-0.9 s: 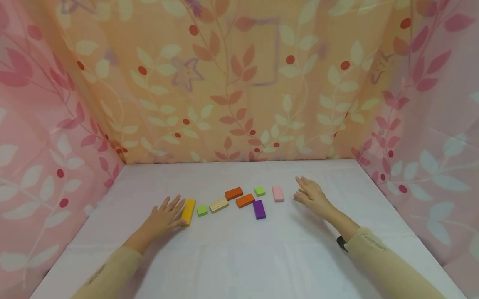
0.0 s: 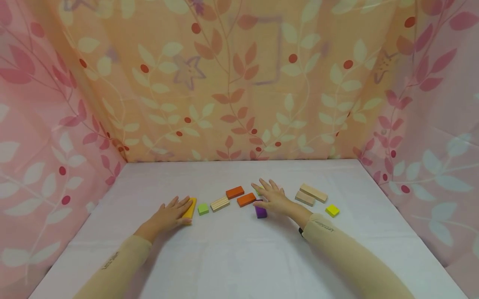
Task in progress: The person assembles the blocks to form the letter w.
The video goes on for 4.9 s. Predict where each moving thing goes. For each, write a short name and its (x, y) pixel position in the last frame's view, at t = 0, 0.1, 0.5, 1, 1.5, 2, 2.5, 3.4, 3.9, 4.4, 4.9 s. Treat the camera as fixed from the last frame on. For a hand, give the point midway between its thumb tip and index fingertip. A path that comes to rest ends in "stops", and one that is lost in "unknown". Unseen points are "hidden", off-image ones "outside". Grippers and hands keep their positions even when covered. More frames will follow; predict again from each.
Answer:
right hand: (252, 194) (248, 195) (235, 198) (223, 202) (222, 205) (217, 193) (211, 199) stops

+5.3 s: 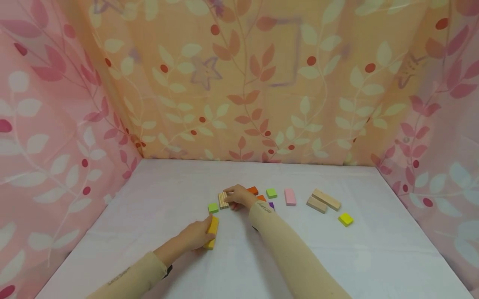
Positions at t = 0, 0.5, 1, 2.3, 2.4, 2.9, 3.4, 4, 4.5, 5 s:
long yellow block: (213, 232) (226, 228) (228, 222) (227, 221) (227, 222) (227, 222) (227, 222) (227, 222) (228, 221) (227, 214)
small green block: (213, 208) (213, 208) (213, 208) (213, 208) (213, 208) (213, 208) (212, 208) (231, 205) (245, 229) (242, 233)
left hand: (212, 229) (226, 229) (229, 222) (225, 225) (220, 226) (194, 222) (192, 221) (213, 212) (228, 212) (227, 206)
right hand: (222, 197) (222, 198) (221, 198) (222, 197) (222, 196) (212, 204) (211, 210) (230, 210) (245, 233) (241, 236)

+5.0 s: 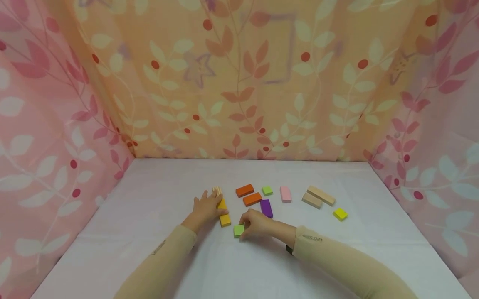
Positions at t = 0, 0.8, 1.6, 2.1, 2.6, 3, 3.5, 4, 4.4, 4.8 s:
orange block: (252, 199) (252, 199) (252, 199) (252, 199) (252, 199) (252, 199) (252, 199) (253, 194) (241, 204) (252, 210)
right hand: (238, 234) (237, 233) (238, 232) (236, 230) (243, 212) (254, 198) (252, 200) (253, 197) (242, 200) (247, 203)

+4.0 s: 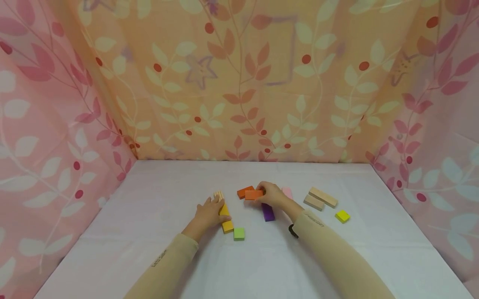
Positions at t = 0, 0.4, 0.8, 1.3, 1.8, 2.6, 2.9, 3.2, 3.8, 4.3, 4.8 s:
orange block: (254, 195) (242, 206) (253, 212) (252, 216) (250, 219) stops
right hand: (254, 199) (244, 202) (249, 205) (247, 216) (246, 218) (246, 219) (246, 219) (246, 219) (252, 200) (249, 190) (251, 195)

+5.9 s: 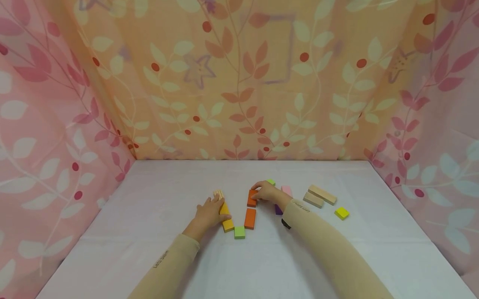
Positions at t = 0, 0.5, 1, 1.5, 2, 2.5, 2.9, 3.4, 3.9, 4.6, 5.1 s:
small green block: (271, 182) (271, 182) (271, 182) (271, 182) (271, 182) (273, 186) (268, 190) (264, 190) stops
right hand: (251, 195) (250, 198) (251, 200) (266, 188) (274, 183) (272, 186) (268, 192) (263, 192) (262, 193) (279, 200) (278, 206)

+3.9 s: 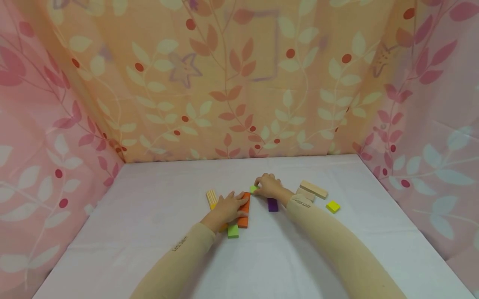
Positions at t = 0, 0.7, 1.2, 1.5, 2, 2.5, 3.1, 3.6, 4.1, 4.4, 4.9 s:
right hand: (254, 191) (271, 198) (271, 203) (266, 198) (262, 201) (262, 197) (266, 192) (278, 186) (278, 190) stops

